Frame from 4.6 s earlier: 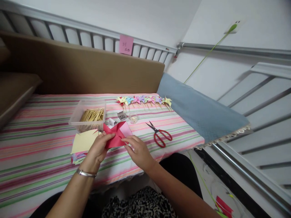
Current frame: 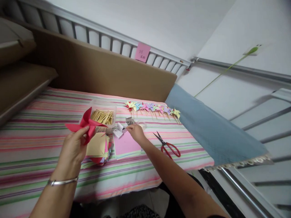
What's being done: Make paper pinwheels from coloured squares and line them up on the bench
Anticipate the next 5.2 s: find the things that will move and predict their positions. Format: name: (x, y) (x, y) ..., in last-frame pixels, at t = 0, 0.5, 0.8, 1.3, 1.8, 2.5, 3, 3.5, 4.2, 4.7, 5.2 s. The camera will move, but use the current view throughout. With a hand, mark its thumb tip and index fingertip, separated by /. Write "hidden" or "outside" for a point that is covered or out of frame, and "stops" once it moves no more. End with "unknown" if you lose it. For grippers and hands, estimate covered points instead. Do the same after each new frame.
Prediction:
red paper pinwheel: (88, 125) (96, 127) (95, 128) (97, 128) (103, 130) (119, 138) (120, 139) (120, 140) stops
small metal pin: hidden hidden hidden hidden (128, 145) (134, 136) (124, 141) stops
left hand: (92, 128)/(90, 127) (99, 129)/(98, 127) (98, 129)/(98, 128) (100, 129)/(99, 127) (107, 132)/(104, 130) (122, 138)/(119, 137) (125, 140)/(123, 138) (126, 140)/(125, 138) stops
right hand: (128, 129)/(125, 129) (121, 129)/(122, 128) (120, 130)/(122, 129) unknown

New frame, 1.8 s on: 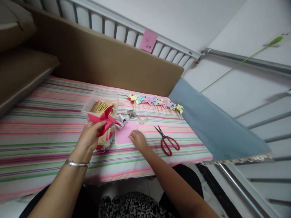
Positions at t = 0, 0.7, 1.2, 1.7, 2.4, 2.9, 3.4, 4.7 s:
red paper pinwheel: (105, 120) (121, 128) (122, 130) (122, 130) (123, 131) stops
small metal pin: (129, 136) (135, 128) (125, 132) (127, 131) stops
left hand: (109, 122)/(106, 120) (123, 128)/(121, 127) (127, 130)/(124, 128) (127, 131)/(126, 129) (128, 130)/(126, 128) (127, 131)/(126, 130) (128, 131)/(126, 130) (130, 132)/(127, 129)
right hand: (131, 137)/(130, 138) (137, 129)/(135, 130) (126, 132)/(124, 131) (127, 132)/(125, 131) (127, 132)/(125, 132) (128, 131)/(127, 132) stops

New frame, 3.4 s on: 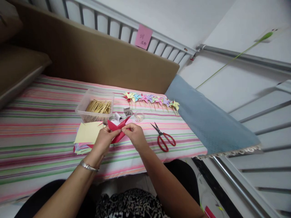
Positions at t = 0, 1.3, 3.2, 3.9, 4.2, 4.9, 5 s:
red paper pinwheel: (119, 129) (120, 129) (63, 108) (66, 110) (78, 114) (117, 140) (113, 137)
wooden stick: hidden hidden hidden hidden (124, 120) (133, 128) (136, 126)
left hand: (123, 129)/(121, 128) (124, 130)/(122, 127) (67, 110)/(65, 107) (72, 112)/(70, 108) (83, 115)/(84, 112) (118, 138)/(116, 136) (114, 138)/(112, 135)
right hand: (123, 129)/(122, 130) (123, 128)/(124, 129) (95, 111)/(96, 111) (108, 105)/(103, 102) (123, 121)/(119, 118) (131, 129)/(130, 125) (134, 126)/(134, 123)

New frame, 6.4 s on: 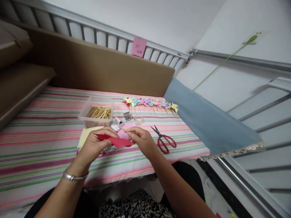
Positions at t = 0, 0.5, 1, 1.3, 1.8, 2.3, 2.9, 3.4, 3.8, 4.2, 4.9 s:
wooden stick: (126, 131) (123, 133) (124, 133) (123, 134) (122, 134) stops
right hand: (129, 134)/(126, 133) (125, 134)/(122, 134) stops

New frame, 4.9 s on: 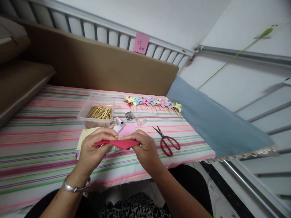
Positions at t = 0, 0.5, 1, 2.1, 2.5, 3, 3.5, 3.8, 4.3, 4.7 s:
right hand: (131, 141)/(122, 140) (125, 141)/(118, 140) stops

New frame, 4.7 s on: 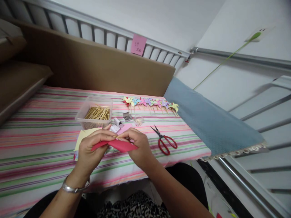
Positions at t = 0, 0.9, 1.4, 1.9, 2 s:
red paper pinwheel: (117, 145) (117, 145) (117, 145) (110, 133) (110, 132)
wooden stick: (120, 139) (120, 139) (120, 139) (127, 138) (128, 138)
left hand: (113, 141)/(116, 139) (113, 140)/(116, 140) (113, 140)/(117, 140) (113, 133)/(109, 128) (113, 132)/(108, 126)
right hand: (121, 139)/(117, 141) (122, 140)/(118, 142) (122, 141)/(118, 142) (131, 140)/(128, 139) (133, 141)/(131, 141)

